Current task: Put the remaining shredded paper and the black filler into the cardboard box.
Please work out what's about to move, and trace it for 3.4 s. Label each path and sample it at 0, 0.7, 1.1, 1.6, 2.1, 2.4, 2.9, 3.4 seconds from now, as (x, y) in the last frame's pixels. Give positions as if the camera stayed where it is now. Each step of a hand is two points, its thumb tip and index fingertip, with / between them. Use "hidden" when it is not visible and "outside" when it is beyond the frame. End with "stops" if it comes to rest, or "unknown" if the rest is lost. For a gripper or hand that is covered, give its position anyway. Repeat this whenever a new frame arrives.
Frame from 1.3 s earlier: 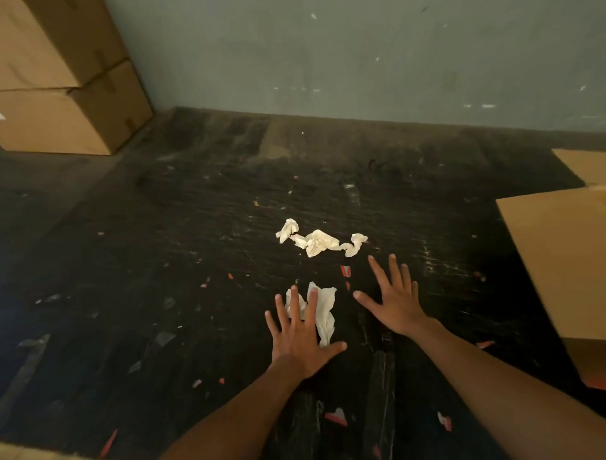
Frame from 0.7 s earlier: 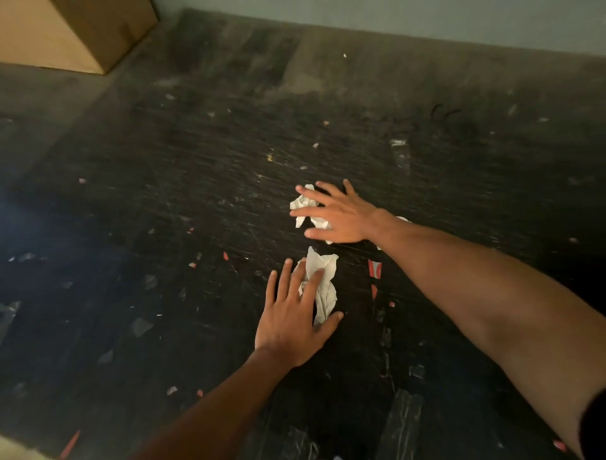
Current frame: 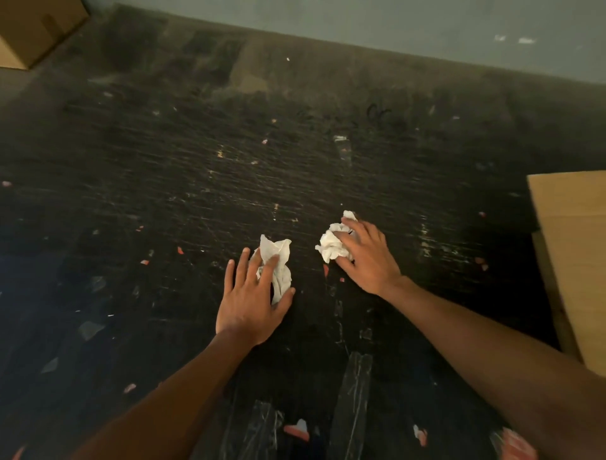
white paper scrap: (275, 266) (260, 338) (280, 389) (577, 407) outside outside hidden hidden
bunch of crumpled white paper shreds: (336, 241) (332, 366) (469, 437) outside outside outside hidden hidden
left hand: (293, 285)/(275, 251) (243, 368)/(259, 337) (305, 383)/(297, 385) (591, 377)/outside outside outside outside outside
right hand: (336, 257)/(334, 231) (337, 370)/(340, 355) (455, 426)/(449, 403) outside outside outside outside outside

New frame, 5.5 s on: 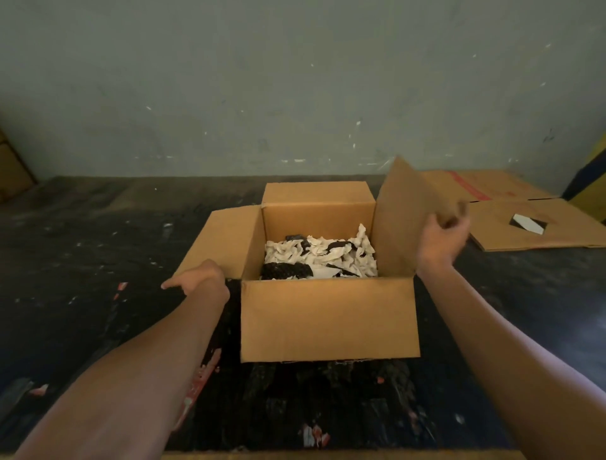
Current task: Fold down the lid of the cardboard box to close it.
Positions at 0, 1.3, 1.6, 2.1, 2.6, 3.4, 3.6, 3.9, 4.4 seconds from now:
cardboard box with red print and white label: (320, 270) (320, 270) (321, 271) (322, 270) (321, 265) (326, 258) (329, 259) (328, 255) (323, 262)
left hand: (197, 274)/(184, 292) (277, 268)/(287, 260) (274, 269)/(285, 256) (269, 260)/(281, 252) (217, 229)/(241, 238) (275, 238)/(255, 227) (275, 239)/(256, 228) (276, 237)/(255, 227) (274, 237)/(251, 221)
right hand: (434, 217)/(470, 205) (393, 300)/(371, 272) (408, 310)/(371, 277) (407, 301)/(386, 272) (396, 260)/(391, 253) (364, 202)/(367, 199) (357, 195)/(373, 187) (379, 163)/(383, 174) (362, 233)/(363, 218)

